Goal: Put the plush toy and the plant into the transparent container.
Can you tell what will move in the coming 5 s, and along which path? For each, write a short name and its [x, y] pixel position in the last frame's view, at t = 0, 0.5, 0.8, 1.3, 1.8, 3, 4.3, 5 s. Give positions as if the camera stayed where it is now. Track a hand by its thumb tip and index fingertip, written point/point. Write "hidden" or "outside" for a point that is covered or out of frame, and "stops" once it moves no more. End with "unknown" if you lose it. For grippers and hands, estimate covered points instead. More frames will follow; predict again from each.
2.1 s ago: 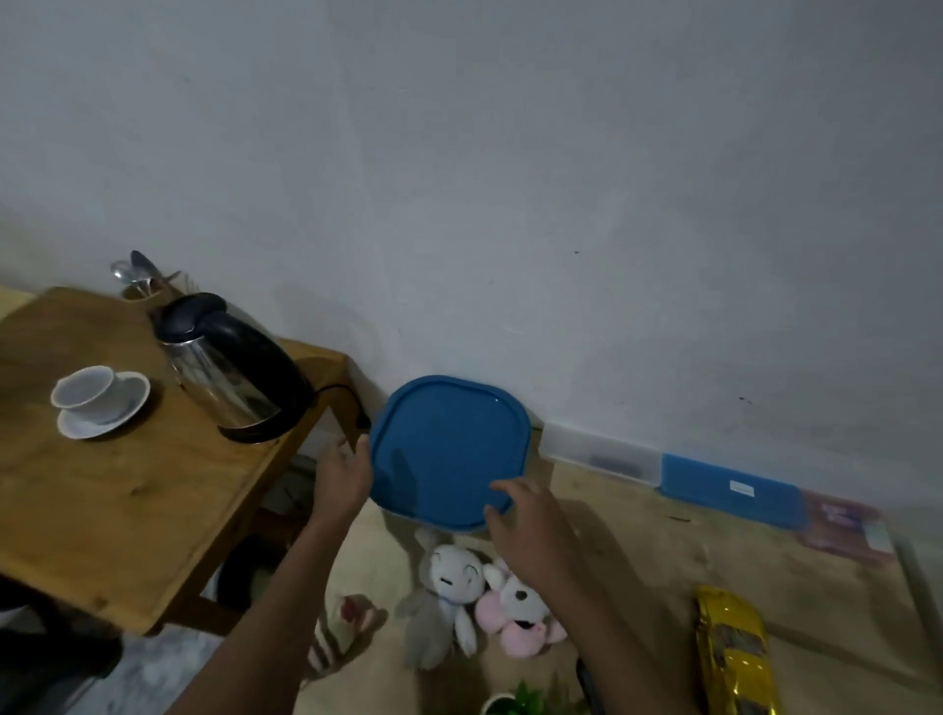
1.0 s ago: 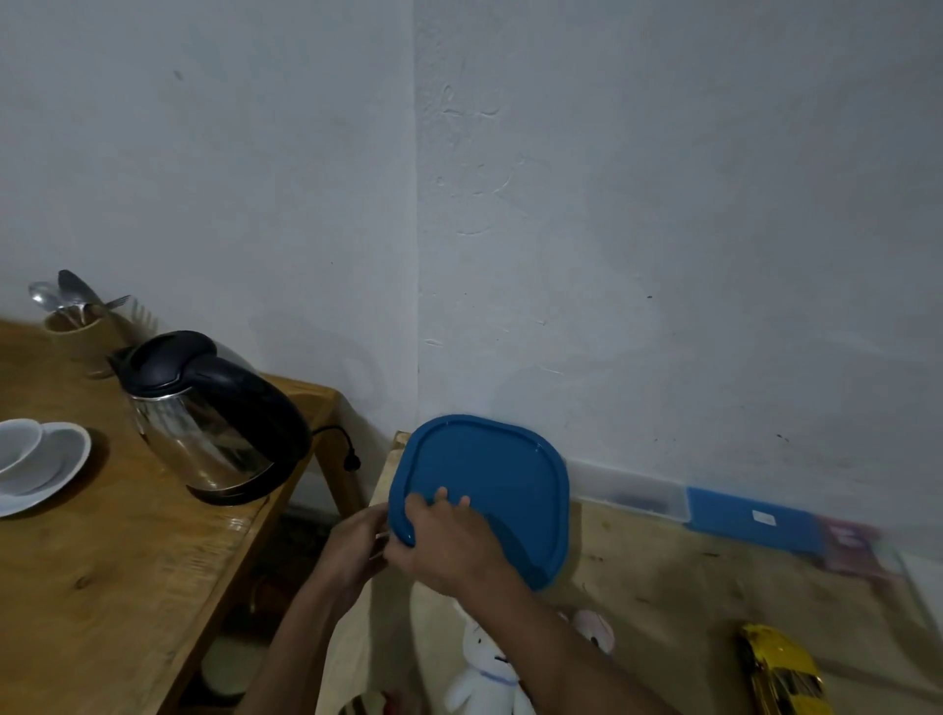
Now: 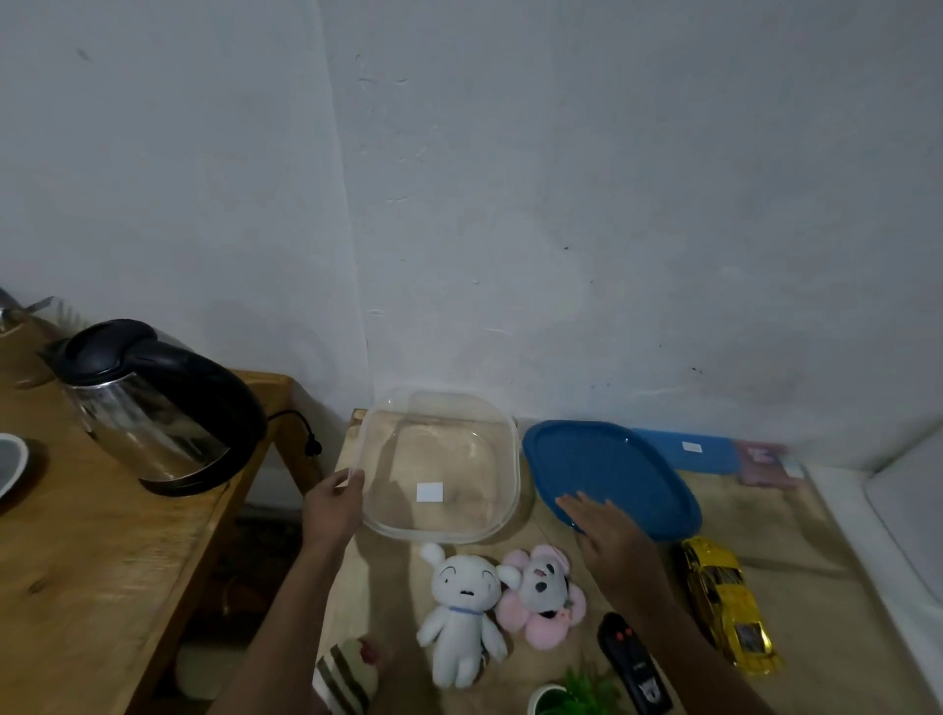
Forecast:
blue plastic lid: [610, 478] [597, 511] stops
white dog plush toy: [463, 615] [463, 615] [463, 615] [463, 615] [463, 615] [468, 603] [457, 615] [447, 524]
pink and white plush toy: [541, 596] [541, 596] [541, 596] [541, 596] [541, 596] [534, 576] hidden [506, 528]
striped cake plush toy: [346, 677] [346, 677] [341, 669] [451, 612] [469, 602] [448, 605] [418, 627] [399, 560]
small potted artificial plant: [575, 697] [575, 697] [575, 697] outside [497, 705] [511, 646] [512, 636] [561, 505]
left hand: [357, 468]/[353, 469] [382, 549]/[333, 524] outside/[327, 622] [493, 629]/[458, 603] [517, 637]/[478, 598] [487, 603]/[477, 579] [460, 625]/[455, 596] [438, 553]/[436, 541]
right hand: [579, 528]/[561, 504] [570, 535]/[569, 519] [560, 608]/[560, 579] outside/[539, 658] outside/[504, 679] [510, 690]/[524, 607] [509, 699]/[524, 597] [529, 575]/[516, 531]

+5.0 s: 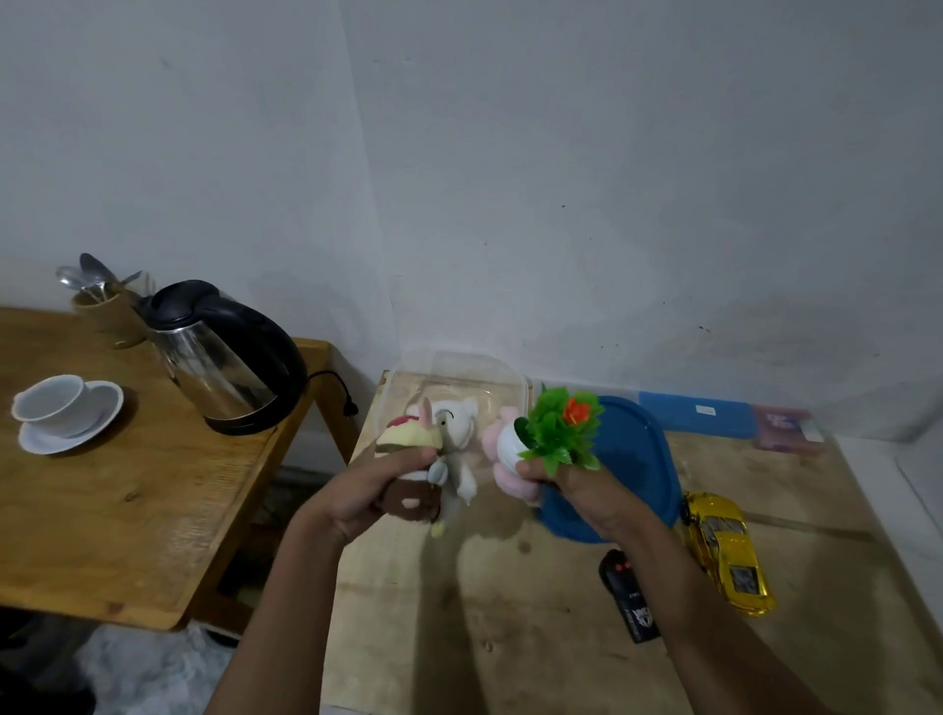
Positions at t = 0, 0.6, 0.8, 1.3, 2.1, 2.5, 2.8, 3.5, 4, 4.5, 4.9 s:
white dog plush toy: [454, 448] [426, 393] [422, 405] [422, 405] [422, 405] [422, 405] [422, 405] [434, 397] stops
pink and white plush toy: [505, 454] [479, 388] [486, 389] [495, 394] stops
striped cake plush toy: [410, 469] [429, 433] [439, 438] stops
small potted artificial plant: [554, 433] [466, 433] [467, 448] [474, 436] [481, 432] stops
black remote control: [629, 596] [629, 596] [629, 596] [627, 594] [624, 593] [623, 540] [586, 475] [507, 361] [454, 355] [449, 377] [445, 378]
left hand: [437, 453]/[442, 458] [442, 399]/[424, 380] [403, 384]/[384, 372] [383, 414]/[374, 388] [386, 417]/[383, 385] [385, 418]/[384, 387] [389, 398]/[388, 390] [416, 390]/[411, 372] [405, 385]/[408, 392] [397, 385]/[406, 374] [402, 383]/[407, 377]
right hand: [517, 481]/[511, 452] [473, 451]/[467, 401] [488, 452]/[461, 406] [467, 445]/[464, 414] [582, 563]/[635, 524] [599, 514]/[625, 495] [564, 440]/[591, 408] [513, 367]/[497, 345] [458, 360]/[448, 335] [461, 401]/[438, 364] [448, 373]/[447, 373]

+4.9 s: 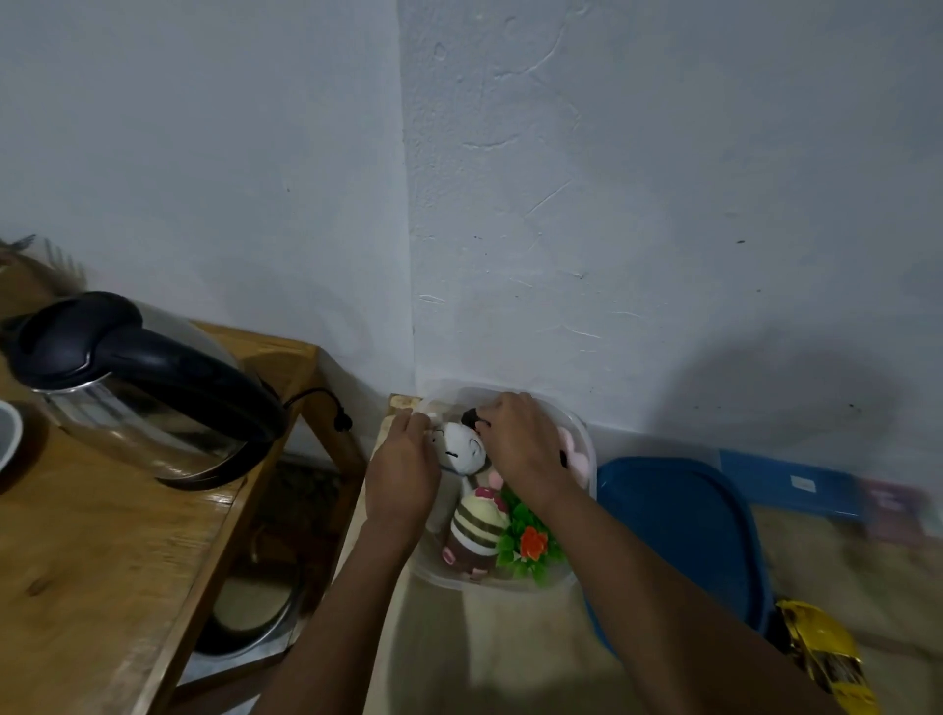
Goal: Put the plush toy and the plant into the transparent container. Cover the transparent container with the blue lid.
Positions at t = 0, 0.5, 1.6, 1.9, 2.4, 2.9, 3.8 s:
blue plastic lid: [679, 551] [679, 551] [763, 506] [544, 478] [493, 487] stops
black remote control: [476, 420] [502, 422] [502, 422] hidden hidden hidden hidden
left hand: [422, 435]/[428, 424] [408, 425]/[399, 419] [405, 448]/[400, 437] [385, 432]/[407, 432] [411, 450]/[408, 425] [416, 446]/[421, 434] [418, 447]/[415, 400]
right hand: [483, 419]/[479, 414] [657, 494]/[668, 471] [926, 495]/outside [659, 462]/[639, 447] [586, 469]/[591, 450] [585, 477]/[599, 445] [551, 455]/[579, 417]

